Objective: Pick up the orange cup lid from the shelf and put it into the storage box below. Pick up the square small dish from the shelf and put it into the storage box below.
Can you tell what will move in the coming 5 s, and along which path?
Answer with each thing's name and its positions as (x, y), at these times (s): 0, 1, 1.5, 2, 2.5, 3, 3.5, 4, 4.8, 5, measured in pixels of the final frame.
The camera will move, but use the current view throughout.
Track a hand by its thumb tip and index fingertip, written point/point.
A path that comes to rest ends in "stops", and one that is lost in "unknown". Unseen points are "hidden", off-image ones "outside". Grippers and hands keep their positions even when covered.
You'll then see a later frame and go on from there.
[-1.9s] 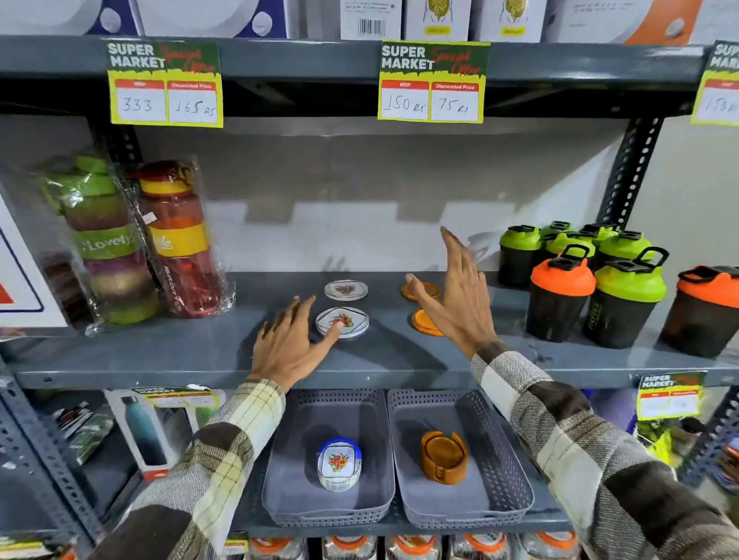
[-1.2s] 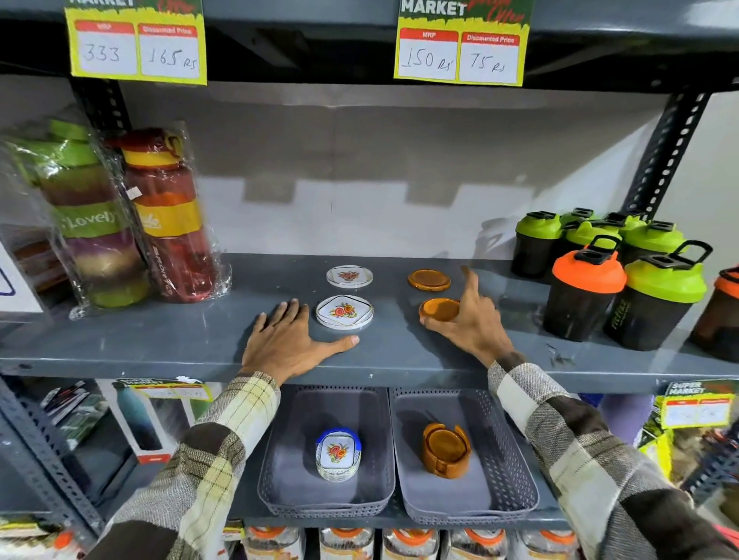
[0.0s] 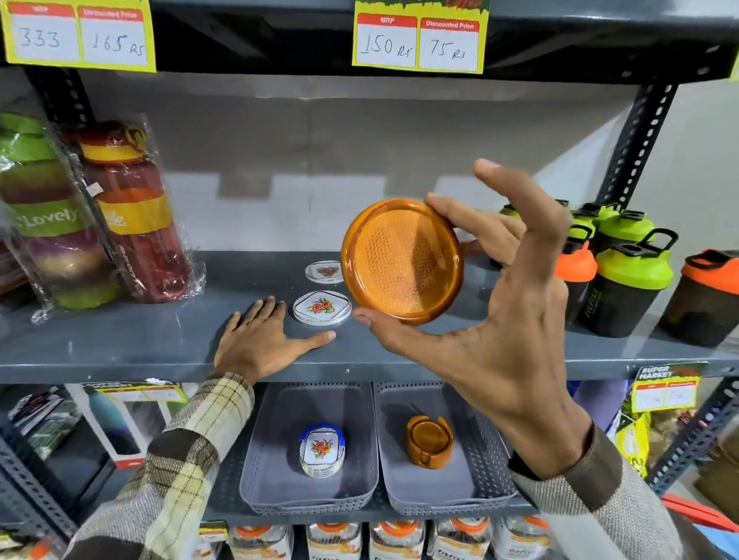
orange round lid: (402, 261) (431, 427) (429, 433) stops
small white floral dish: (322, 307) (322, 307) (322, 307) (322, 307) (322, 307) (322, 307) (322, 307) (319, 306) (340, 253) (356, 227)
right hand: (358, 323)/(456, 191) (415, 447)/(439, 411) (417, 451)/(440, 408) (418, 453)/(436, 420) (423, 454)/(428, 415) (416, 445)/(423, 409) (393, 376)/(413, 339) (298, 315)/(340, 259) (312, 289)/(381, 203) (322, 274)/(417, 170)

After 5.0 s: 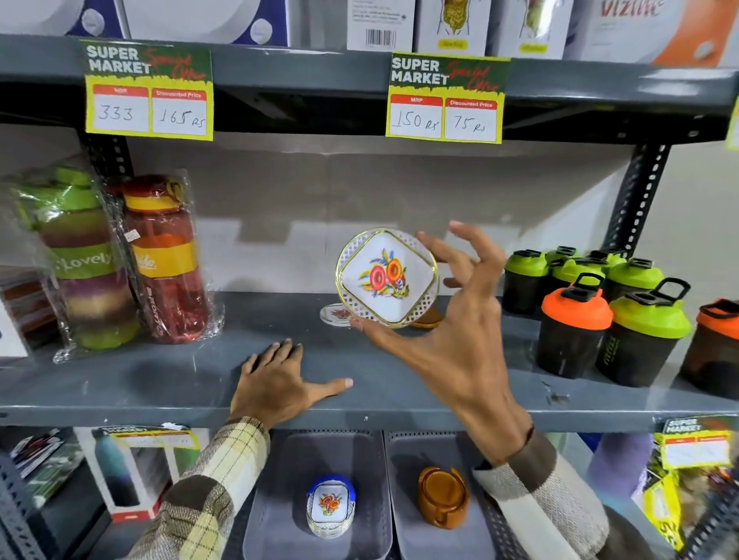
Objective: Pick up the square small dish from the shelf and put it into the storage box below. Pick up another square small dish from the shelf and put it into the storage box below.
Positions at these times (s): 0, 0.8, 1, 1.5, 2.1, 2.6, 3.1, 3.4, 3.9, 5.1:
small white floral dish: (387, 277) (392, 310) (369, 378) (336, 507) (324, 512) (326, 501) stops
small white floral dish: (338, 314) (338, 314) (338, 314) (338, 314) (338, 314) (338, 314) (338, 314) (338, 314) (338, 314) (327, 265)
left hand: (350, 379)/(299, 341) (346, 381)/(304, 341) (333, 389)/(301, 344) (350, 380)/(299, 344) stops
right hand: (354, 322)/(447, 228) (354, 378)/(454, 259) (348, 448)/(412, 325) (320, 534)/(347, 490) (307, 534)/(325, 502) (313, 524)/(332, 482) (308, 491)/(321, 457) (326, 448)/(340, 439) (330, 296)/(377, 236) (302, 316)/(369, 223)

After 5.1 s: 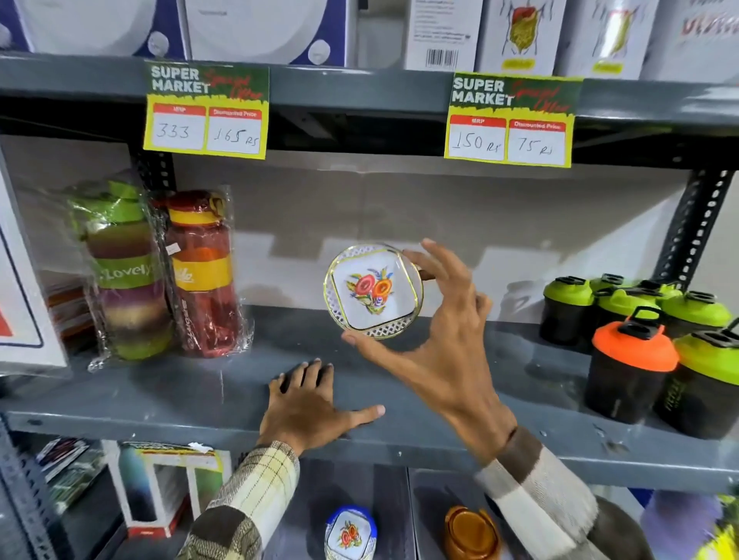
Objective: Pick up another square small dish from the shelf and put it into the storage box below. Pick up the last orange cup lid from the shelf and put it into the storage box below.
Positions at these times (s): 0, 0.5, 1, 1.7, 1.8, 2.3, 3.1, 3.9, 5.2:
small white floral dish: (373, 291) (398, 293) (355, 494) (341, 554) (340, 549) (343, 541) (348, 532) stops
orange round lid: (456, 343) (456, 343) (456, 343) (456, 343) (456, 343) (456, 343) (456, 343) hidden (460, 302)
right hand: (344, 343)/(419, 247) (366, 372)/(478, 242) (348, 542)/(384, 441) outside/(346, 542) outside/(346, 541) outside/(351, 520) outside/(355, 500) (435, 341)/(439, 354) (443, 332)/(497, 286)

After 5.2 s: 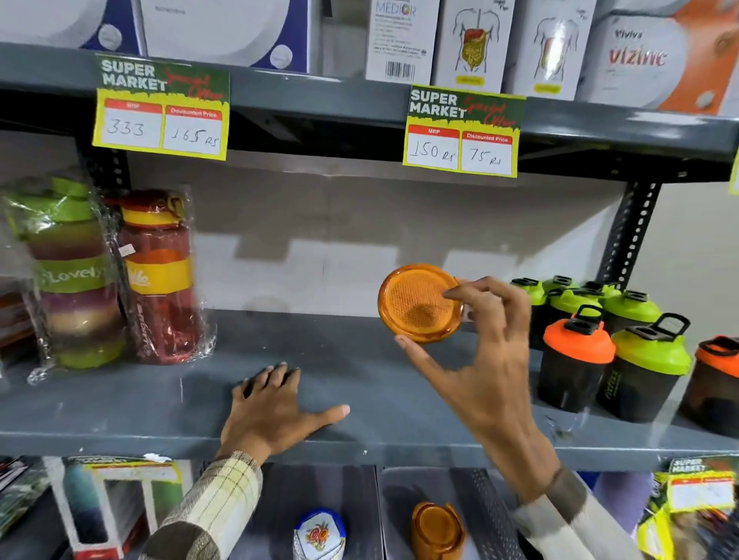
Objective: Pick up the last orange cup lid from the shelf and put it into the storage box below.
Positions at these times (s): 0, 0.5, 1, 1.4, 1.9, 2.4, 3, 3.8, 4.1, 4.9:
orange round lid: (420, 303) (433, 346) (467, 458) (454, 542) (440, 521) (436, 516) (435, 516) (426, 514) stops

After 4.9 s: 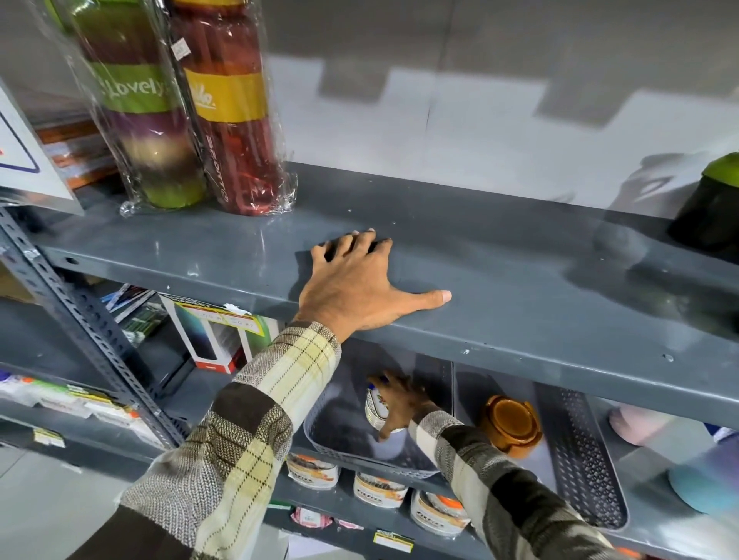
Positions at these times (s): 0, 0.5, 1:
right hand: (383, 440)/(371, 380) (385, 439)/(372, 382) (393, 406)/(391, 380)

